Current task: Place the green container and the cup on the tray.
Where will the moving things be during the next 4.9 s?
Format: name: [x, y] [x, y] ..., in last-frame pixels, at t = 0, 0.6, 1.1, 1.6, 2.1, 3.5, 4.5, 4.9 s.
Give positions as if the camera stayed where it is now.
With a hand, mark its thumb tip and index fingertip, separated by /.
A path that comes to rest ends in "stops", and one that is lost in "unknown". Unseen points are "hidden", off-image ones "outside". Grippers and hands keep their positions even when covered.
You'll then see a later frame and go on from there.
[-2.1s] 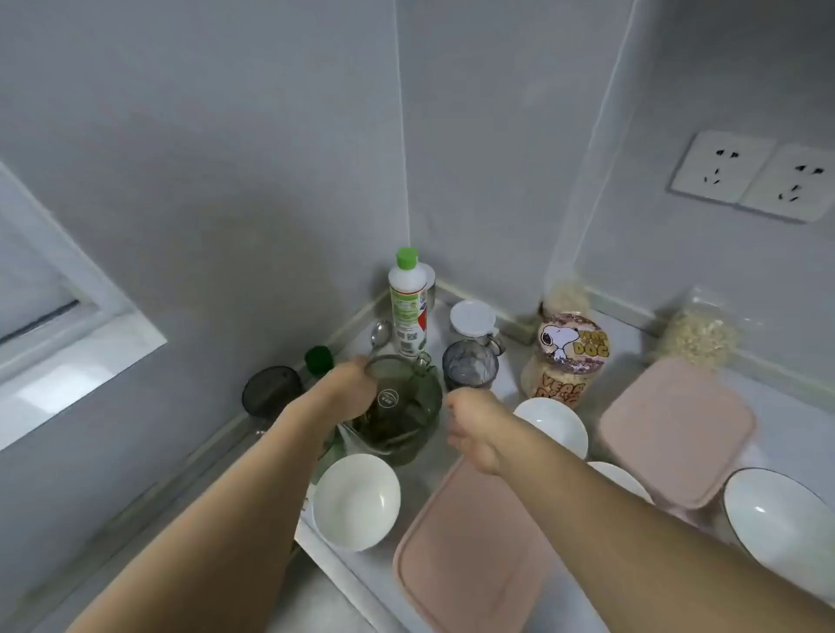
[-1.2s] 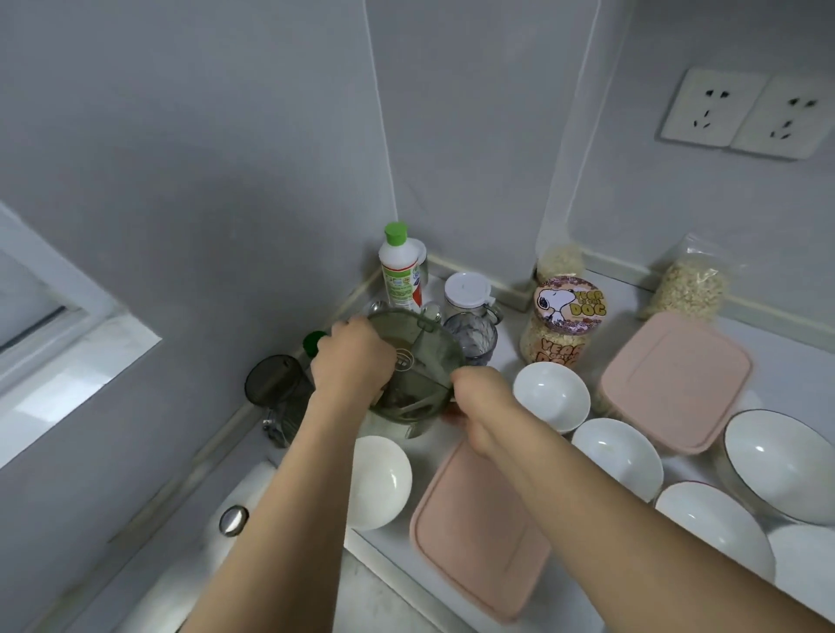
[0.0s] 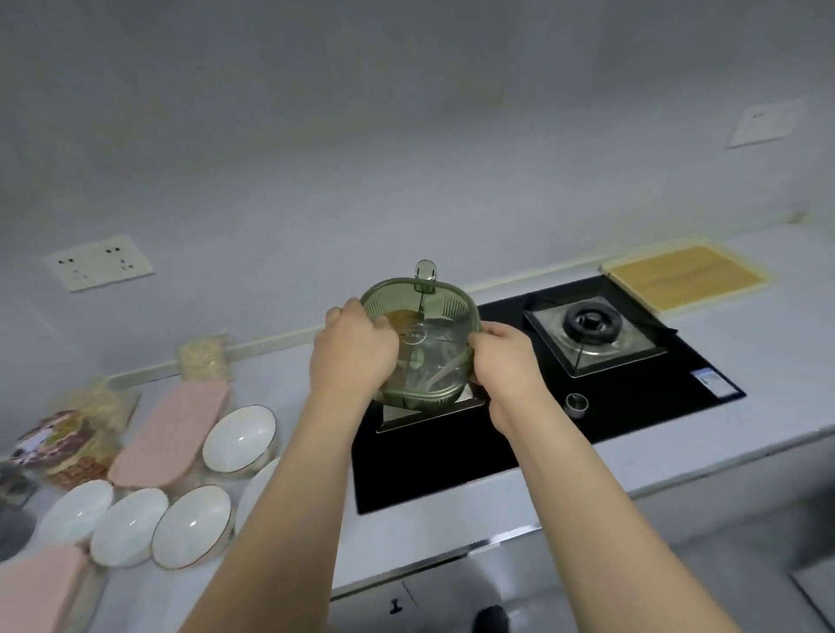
green lidded plastic container: [420, 342] [571, 269] [659, 256] [666, 265] [655, 272] [641, 263] stops
left hand: [372, 314]/[367, 319] [547, 236]/[540, 240] [668, 221]/[636, 222] [678, 244]/[653, 225] [656, 248]/[645, 237] [578, 259]/[550, 251] [169, 613]/[98, 612] outside
right hand: [473, 340]/[454, 328] [621, 260]/[609, 253] [710, 251]/[699, 258] [709, 259]/[698, 262] [683, 269]/[675, 271] [627, 223]/[618, 215] [264, 498]/[238, 463] [99, 517]/[73, 495]

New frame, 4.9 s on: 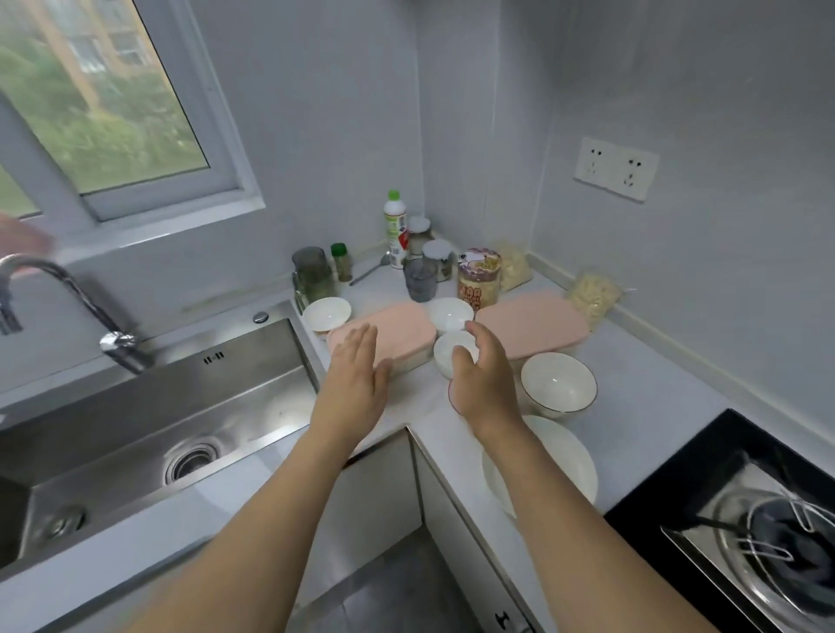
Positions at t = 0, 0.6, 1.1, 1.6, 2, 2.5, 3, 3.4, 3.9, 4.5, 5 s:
gray ribbed mug: [309, 265] [309, 265] [309, 265] [312, 260] [314, 263] [320, 216] [468, 198] [727, 350] hidden hidden hidden
green ribbed mug: [317, 285] [317, 285] [317, 285] [312, 281] [316, 282] [346, 242] [484, 243] [771, 444] hidden hidden hidden
left hand: [385, 356]/[370, 326] [325, 274]/[317, 254] [287, 239]/[276, 228] [301, 265]/[315, 249] [300, 270]/[318, 246] [310, 225]/[328, 195] [446, 215]/[491, 168] [696, 367]/outside unknown
right hand: [463, 345]/[466, 317] [388, 262]/[392, 248] [317, 252]/[330, 238] [306, 284]/[316, 253] [303, 283]/[318, 257] [324, 250]/[352, 218] [453, 257]/[505, 219] [714, 447]/outside unknown

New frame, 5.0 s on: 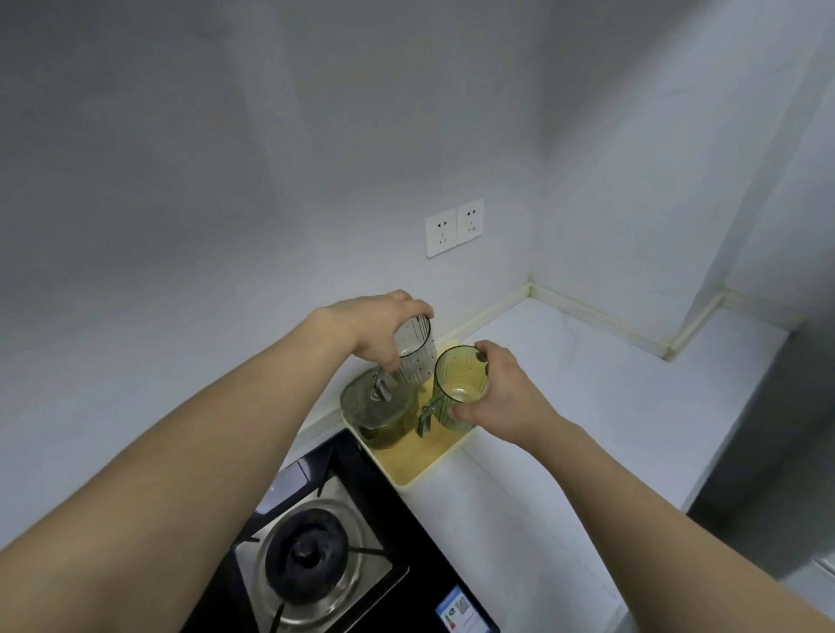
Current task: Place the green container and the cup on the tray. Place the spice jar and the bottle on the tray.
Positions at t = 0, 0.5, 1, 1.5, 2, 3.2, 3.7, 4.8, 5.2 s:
gray ribbed mug: [412, 348] [442, 316] [442, 330] [433, 352] [429, 359] [426, 351] [426, 351] hidden hidden
green ribbed mug: [461, 385] [484, 349] [474, 349] [468, 356] [460, 357] [450, 356] [455, 364] hidden hidden
left hand: [392, 365]/[430, 310] [427, 323]/[456, 286] [423, 331]/[453, 306] [418, 357]/[447, 332] [412, 363]/[445, 336] [399, 358]/[413, 330] [320, 409]/[303, 379] unknown
right hand: [447, 407]/[475, 340] [474, 368]/[488, 324] [459, 366]/[480, 330] [454, 374]/[475, 338] [446, 375]/[467, 340] [437, 375]/[463, 337] [372, 415]/[377, 366] unknown

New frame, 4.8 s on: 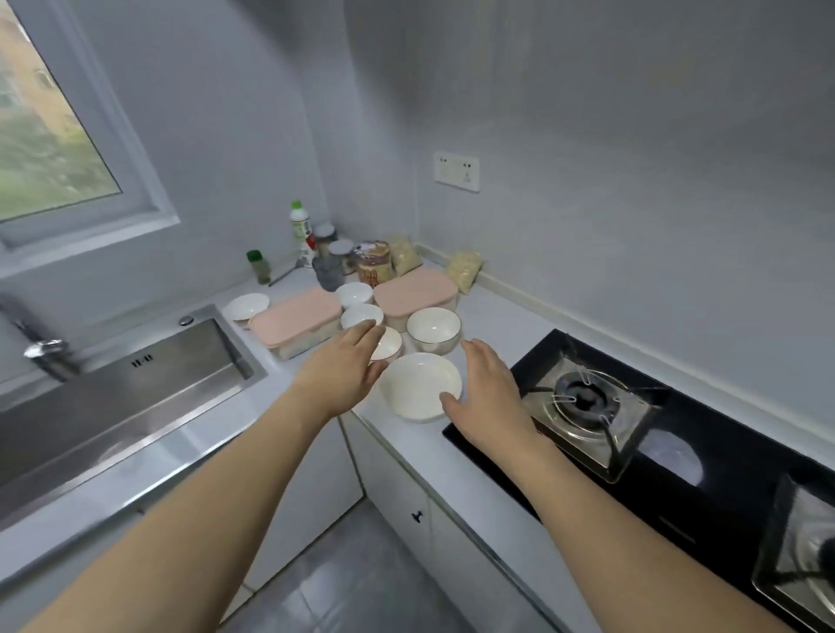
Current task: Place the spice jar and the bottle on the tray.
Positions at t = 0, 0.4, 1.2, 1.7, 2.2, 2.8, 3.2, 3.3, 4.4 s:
glass spice jar with white lid: [325, 238] [325, 238] [325, 238] [325, 238] [324, 235] [332, 241] [332, 241] [332, 242] [323, 163]
glass spice jar with white lid: [343, 255] [343, 255] [343, 255] [343, 255] [340, 254] [343, 262] [343, 260] [342, 260] [350, 184]
left hand: [384, 360]/[378, 325] [329, 310]/[324, 285] [295, 214]/[296, 198] [297, 175]/[296, 165] [321, 211]/[315, 211] [328, 232]/[318, 231] [324, 233]/[317, 229] [323, 233]/[317, 230] [320, 154]/[318, 143]
right hand: [442, 390]/[464, 340] [379, 321]/[392, 283] [339, 232]/[346, 216] [329, 227]/[331, 209] [324, 243]/[337, 229] [328, 253]/[341, 242] [326, 251]/[341, 243] [325, 251]/[341, 243] [325, 176]/[352, 167]

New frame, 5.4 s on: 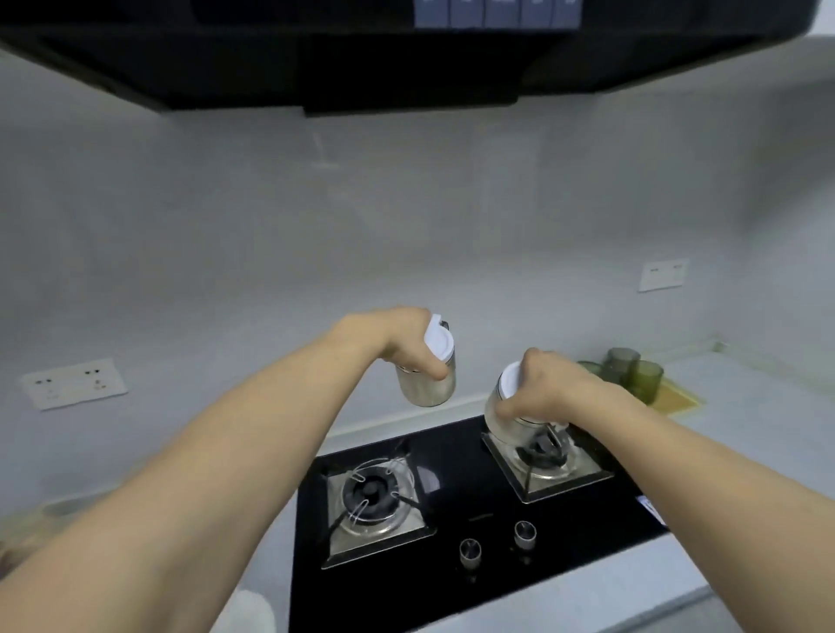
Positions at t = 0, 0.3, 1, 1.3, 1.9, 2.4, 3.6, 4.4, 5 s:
glass spice jar with white lid: [428, 363] [551, 342] [626, 296] [642, 298] [689, 301] [687, 338] [669, 359] stops
glass spice jar with white lid: [513, 406] [629, 386] [688, 322] [711, 323] [728, 355] [720, 364] [708, 368] [685, 371] [681, 374]
left hand: [441, 372]/[428, 350] [566, 347]/[551, 324] [638, 300]/[626, 281] [653, 301]/[640, 287] [707, 297]/[680, 297] [704, 334]/[672, 332] [688, 358]/[648, 348] [651, 322]/[628, 318] [649, 330]/[630, 320]
right hand: [496, 405]/[522, 380] [614, 382]/[644, 364] [673, 323]/[693, 309] [699, 323]/[717, 312] [716, 351]/[730, 345] [710, 365]/[722, 357] [700, 371]/[708, 357] [675, 377]/[687, 361] [671, 380]/[687, 360]

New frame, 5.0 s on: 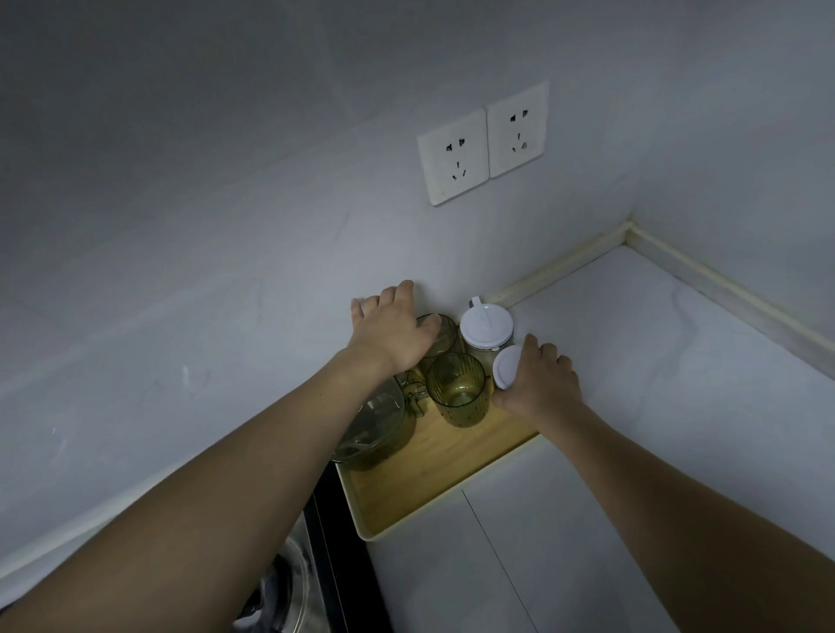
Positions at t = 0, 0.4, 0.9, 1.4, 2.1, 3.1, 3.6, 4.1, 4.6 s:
left hand: [434, 313]/[409, 278] [409, 362]/[381, 312] [187, 557]/[144, 503] outside unknown
right hand: [490, 391]/[531, 333] [495, 385]/[531, 306] [266, 524]/[255, 431] outside unknown

